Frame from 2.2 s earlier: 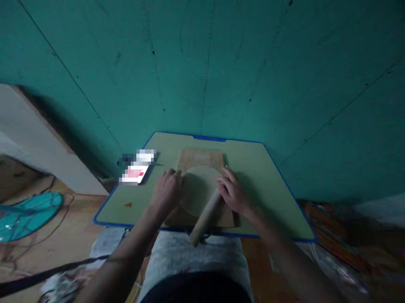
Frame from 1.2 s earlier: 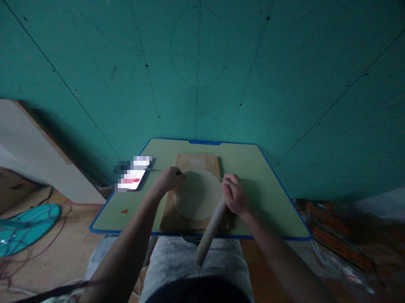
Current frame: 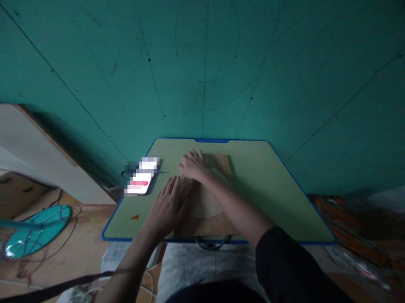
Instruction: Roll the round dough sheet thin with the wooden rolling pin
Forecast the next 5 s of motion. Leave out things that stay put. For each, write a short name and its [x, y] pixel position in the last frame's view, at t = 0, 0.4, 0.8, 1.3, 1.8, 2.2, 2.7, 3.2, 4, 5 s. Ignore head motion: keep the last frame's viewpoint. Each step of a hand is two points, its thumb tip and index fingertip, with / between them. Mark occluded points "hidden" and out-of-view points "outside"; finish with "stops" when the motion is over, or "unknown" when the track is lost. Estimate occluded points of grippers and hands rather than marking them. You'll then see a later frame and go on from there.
wooden rolling pin: [185, 190] [206, 191] [183, 192] [212, 191] [220, 193] [206, 191] [200, 191] [205, 198] [204, 203] [232, 219]
left hand: [185, 199]/[182, 180] [212, 223]/[214, 191] [176, 196]/[172, 183] [217, 220]/[214, 192] [223, 232]/[227, 192] [193, 212]/[215, 186] [208, 210]/[196, 184] [203, 221]/[210, 193] [206, 214]/[202, 190] [235, 259]/[240, 219]
right hand: [179, 164]/[183, 160] [205, 176]/[200, 164] [174, 164]/[173, 159] [210, 177]/[205, 168] [213, 177]/[210, 164] [210, 170]/[207, 163] [207, 178]/[204, 167] [199, 168]/[197, 165] [202, 182]/[199, 169] [230, 202]/[221, 185]

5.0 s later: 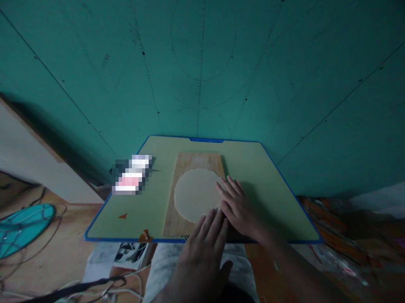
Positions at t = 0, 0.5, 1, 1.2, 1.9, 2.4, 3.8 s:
wooden rolling pin: [223, 218] [214, 212] [199, 210] [197, 201] [196, 196] [212, 184] [215, 181]
left hand: [224, 258]/[231, 218] [208, 229]/[217, 209] [171, 216]/[192, 203] [188, 208]/[187, 193] [192, 196]/[188, 180] [218, 164]/[213, 159] [224, 157]/[219, 156]
right hand: [222, 201]/[214, 184] [215, 194]/[208, 184] [213, 209]/[209, 194] [202, 198]/[203, 180] [203, 204]/[202, 186] [226, 187]/[225, 175] [232, 186]/[228, 178]

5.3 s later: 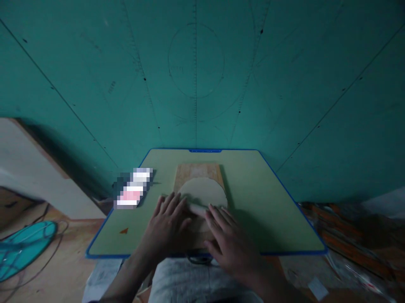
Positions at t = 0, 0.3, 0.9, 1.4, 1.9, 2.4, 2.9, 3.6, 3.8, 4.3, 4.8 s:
wooden rolling pin: [196, 210] [200, 212] [186, 217] [213, 199] [183, 207] [244, 200] [245, 200] [237, 201] [197, 214] [192, 226] [190, 225]
left hand: [186, 218]/[187, 200] [200, 192]/[199, 183] [180, 205]/[185, 187] [224, 182]/[221, 178] [171, 210]/[177, 196] [192, 187]/[191, 186] [186, 184]/[183, 187] [182, 204]/[181, 188] [171, 200]/[170, 180] [193, 199]/[195, 186] [194, 206]/[193, 196]
right hand: [208, 241]/[202, 214] [205, 229]/[200, 206] [181, 265]/[176, 233] [224, 225]/[213, 203] [197, 235]/[182, 214] [251, 221]/[243, 209] [253, 221]/[244, 212] [246, 225]/[238, 218] [219, 246]/[202, 233] [209, 236]/[202, 221] [213, 242]/[196, 228]

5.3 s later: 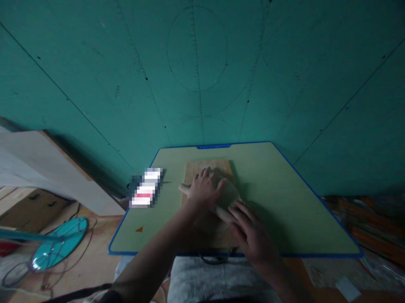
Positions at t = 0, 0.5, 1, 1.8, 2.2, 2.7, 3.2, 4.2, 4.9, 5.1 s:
wooden rolling pin: [212, 208] [212, 210] [208, 212] [222, 199] [218, 203] [202, 210] [194, 213] [209, 217] [215, 211] [217, 210]
left hand: [224, 180]/[218, 177] [218, 183]/[215, 185] [205, 198]/[207, 194] [225, 181]/[222, 174] [225, 197]/[223, 193] [190, 217]/[193, 211] [183, 223]/[187, 215] [189, 221]/[190, 216] [191, 211]/[197, 200] [213, 216]/[206, 194]
right hand: [231, 222]/[226, 208] [230, 225]/[225, 210] [230, 225]/[225, 212] [247, 223]/[242, 213] [252, 220]/[247, 209] [219, 188]/[215, 180] [213, 186]/[206, 181] [233, 209]/[237, 221] [238, 210]/[237, 209] [232, 214]/[230, 205]

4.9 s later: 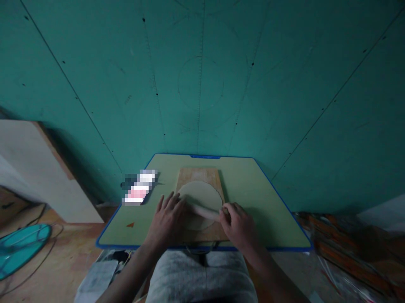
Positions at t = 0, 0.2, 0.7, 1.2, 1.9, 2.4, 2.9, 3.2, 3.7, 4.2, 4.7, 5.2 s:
wooden rolling pin: [202, 211] [204, 211] [211, 194] [209, 197] [209, 201] [211, 191] [201, 213] [189, 196] [196, 199] [198, 183] [201, 207] [201, 202]
left hand: [181, 211]/[187, 201] [201, 216]/[196, 196] [212, 183]/[209, 182] [210, 187]/[207, 177] [205, 198]/[203, 185] [212, 181]/[209, 178] [195, 225]/[195, 205] [189, 191]/[183, 181] [194, 207]/[192, 194] [195, 172]/[191, 165] [195, 227]/[190, 206] [196, 213]/[189, 200]
right hand: [222, 211]/[221, 210] [217, 213]/[216, 206] [223, 183]/[225, 184] [215, 190]/[220, 184] [213, 207]/[217, 195] [219, 182]/[223, 180] [208, 211]/[213, 192] [194, 179]/[197, 171] [206, 196]/[205, 186] [203, 171]/[206, 166] [217, 224]/[213, 202] [213, 212]/[211, 195]

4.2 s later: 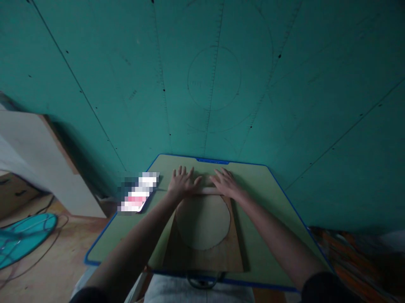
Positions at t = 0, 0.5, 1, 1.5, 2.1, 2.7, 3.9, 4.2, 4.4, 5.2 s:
wooden rolling pin: [203, 191] [205, 222] [205, 216] [202, 208] [206, 250] [205, 250] [207, 234] [188, 245] [184, 249] [171, 239]
left hand: [200, 179]/[197, 170] [197, 249]/[193, 221] [199, 231]/[192, 212] [195, 188]/[190, 183] [194, 273]/[192, 237] [194, 271]/[192, 238] outside/[236, 276] outside/[202, 292] [144, 271]/[150, 260] [173, 230]/[166, 206]
right hand: [209, 179]/[213, 172] [222, 245]/[219, 218] [219, 230]/[217, 208] [208, 185]/[205, 184] [210, 265]/[209, 233] [212, 261]/[208, 229] [193, 208]/[182, 194] [168, 219]/[160, 201] [153, 215]/[148, 200] [209, 193]/[213, 193]

